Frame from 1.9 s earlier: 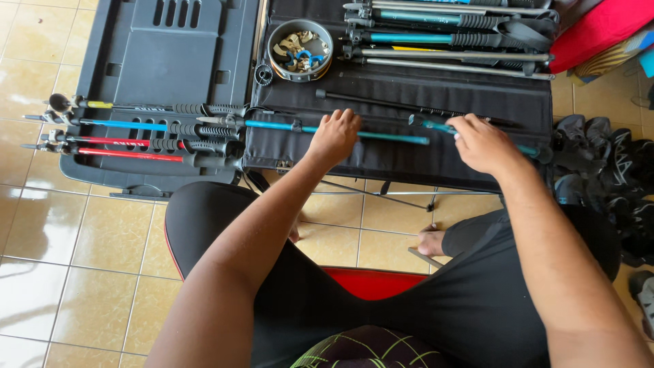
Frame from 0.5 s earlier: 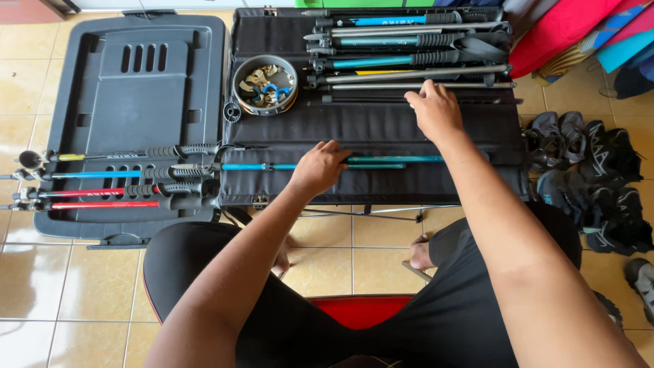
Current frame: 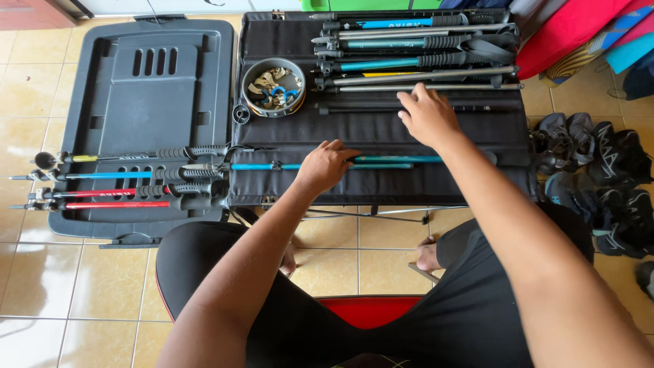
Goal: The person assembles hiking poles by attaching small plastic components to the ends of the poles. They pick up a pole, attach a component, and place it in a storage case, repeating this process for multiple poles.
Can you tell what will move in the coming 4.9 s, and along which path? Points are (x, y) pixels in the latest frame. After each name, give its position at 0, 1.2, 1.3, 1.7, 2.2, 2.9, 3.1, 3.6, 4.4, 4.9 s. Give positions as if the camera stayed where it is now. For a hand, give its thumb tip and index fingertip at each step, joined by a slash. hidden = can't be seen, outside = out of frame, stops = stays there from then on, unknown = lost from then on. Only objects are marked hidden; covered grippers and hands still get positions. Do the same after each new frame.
teal pole upper section with black grip: (437, 159) (469, 154) (470, 156) (477, 161) (482, 162) (482, 165) (483, 165) (481, 161) (481, 162) (474, 169)
teal pole lower section with metal tip: (296, 167) (281, 162) (277, 160) (275, 162) (274, 162) (276, 163) (276, 163) (280, 174) (298, 162) (324, 154)
left hand: (351, 165)/(357, 154) (337, 164)/(343, 150) (332, 159)/(340, 147) (339, 160)/(341, 149) (345, 162)/(345, 151) (346, 166)/(350, 156) (345, 167)/(352, 156) (359, 175)/(366, 163) (351, 169)/(350, 159) (346, 167)/(348, 155)
right hand: (402, 115)/(401, 99) (418, 153)/(407, 140) (413, 154)/(402, 142) (401, 161)/(393, 150) (408, 162)/(400, 151) (407, 167)/(401, 157) (406, 167)/(401, 157) (393, 172)/(383, 161) (393, 169)/(389, 158) (387, 168)/(385, 159)

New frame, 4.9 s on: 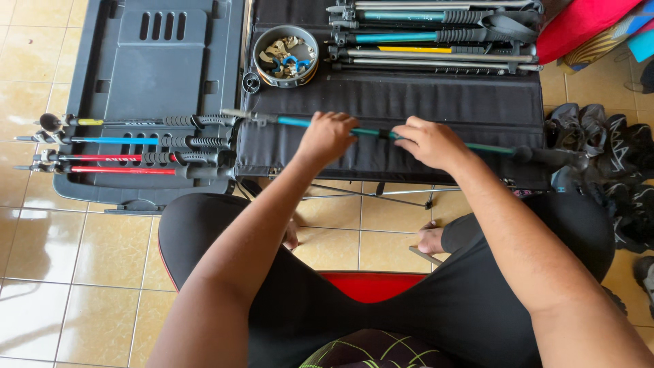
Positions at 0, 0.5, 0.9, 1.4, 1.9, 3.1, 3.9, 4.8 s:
teal pole upper section with black grip: (485, 147) (484, 134) (482, 137) (488, 136) (483, 137) stops
teal pole lower section with metal tip: (332, 127) (341, 135) (348, 135) (353, 125) (352, 131) (352, 134) stops
left hand: (354, 141)/(356, 128) (366, 143)/(366, 131) (369, 142)/(370, 132) (342, 132)/(343, 121) (361, 140)/(378, 120) (372, 136)/(367, 131) (371, 143)/(370, 132) (371, 144)/(370, 132)

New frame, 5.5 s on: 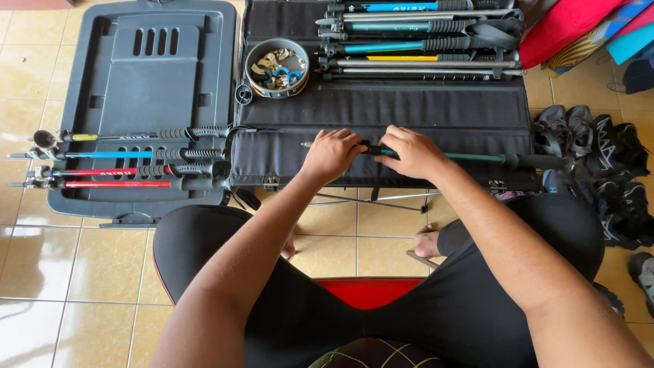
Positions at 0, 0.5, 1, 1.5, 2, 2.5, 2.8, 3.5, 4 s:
teal pole upper section with black grip: (474, 157) (477, 143) (476, 146) (469, 151) (465, 150) stops
left hand: (367, 147)/(360, 143) (366, 147)/(362, 143) (365, 153)/(362, 140) (358, 167)/(365, 137) (343, 163)/(344, 146) (336, 160)/(337, 146) (338, 158)/(337, 148) (350, 161)/(349, 141) (358, 156)/(356, 145)
right hand: (378, 161)/(383, 148) (379, 155)/(385, 151) (376, 154)/(383, 149) (373, 158)/(379, 152) (375, 156)/(381, 150) (373, 154)/(374, 146) (364, 153)/(363, 142) (368, 156)/(368, 144) (368, 157)/(368, 142)

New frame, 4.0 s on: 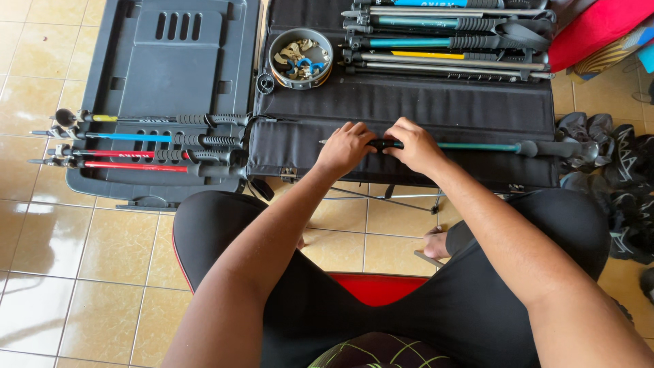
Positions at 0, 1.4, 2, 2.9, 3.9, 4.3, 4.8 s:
teal pole upper section with black grip: (482, 147) (479, 147) (473, 144) (497, 149) (480, 147) stops
small cream plastic lock lever: hidden hidden (292, 52) (377, 95) (379, 154) stops
small dark clamp screw: hidden (388, 132) (391, 129) (414, 111) (381, 143) hidden hidden
left hand: (375, 150)/(373, 140) (297, 71)/(302, 66) (295, 53)/(298, 50) (377, 90)/(374, 89) (367, 147)/(370, 137) stops
right hand: (385, 152)/(386, 137) (383, 136)/(383, 129) (386, 134)/(385, 127) (410, 120)/(406, 109) (379, 151)/(381, 145) stops

